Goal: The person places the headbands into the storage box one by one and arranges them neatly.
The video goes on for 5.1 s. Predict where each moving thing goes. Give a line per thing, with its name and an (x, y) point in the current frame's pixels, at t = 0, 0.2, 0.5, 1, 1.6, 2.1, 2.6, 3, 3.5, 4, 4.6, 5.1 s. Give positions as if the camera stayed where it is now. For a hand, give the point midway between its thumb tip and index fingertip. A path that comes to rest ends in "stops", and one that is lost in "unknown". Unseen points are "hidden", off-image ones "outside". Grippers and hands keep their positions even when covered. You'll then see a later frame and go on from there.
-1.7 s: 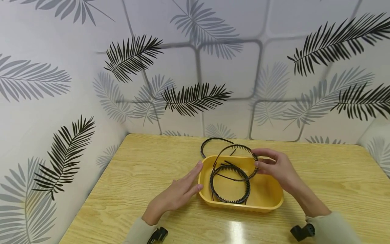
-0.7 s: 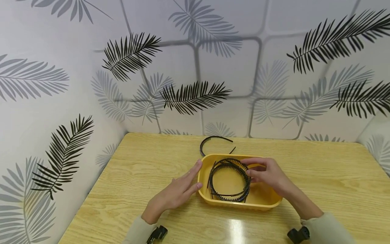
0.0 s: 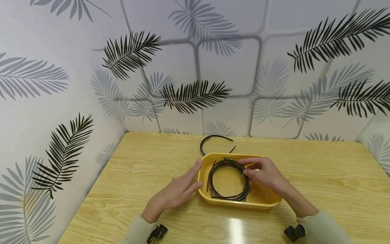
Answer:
right hand: (239, 164) (238, 163) (238, 164) (238, 164) (240, 162) (239, 147) (230, 130) (223, 129) (224, 133) (223, 137) (223, 140) (226, 139)

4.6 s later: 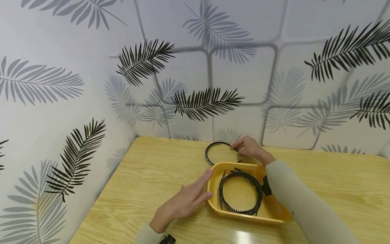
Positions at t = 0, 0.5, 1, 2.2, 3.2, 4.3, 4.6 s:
black toothed headband with pale markings: (223, 154) (227, 153) (226, 153) (227, 141) (242, 149) (250, 172) (248, 179)
right hand: (234, 147) (237, 147) (235, 147) (240, 138) (255, 145) (263, 165) (259, 169)

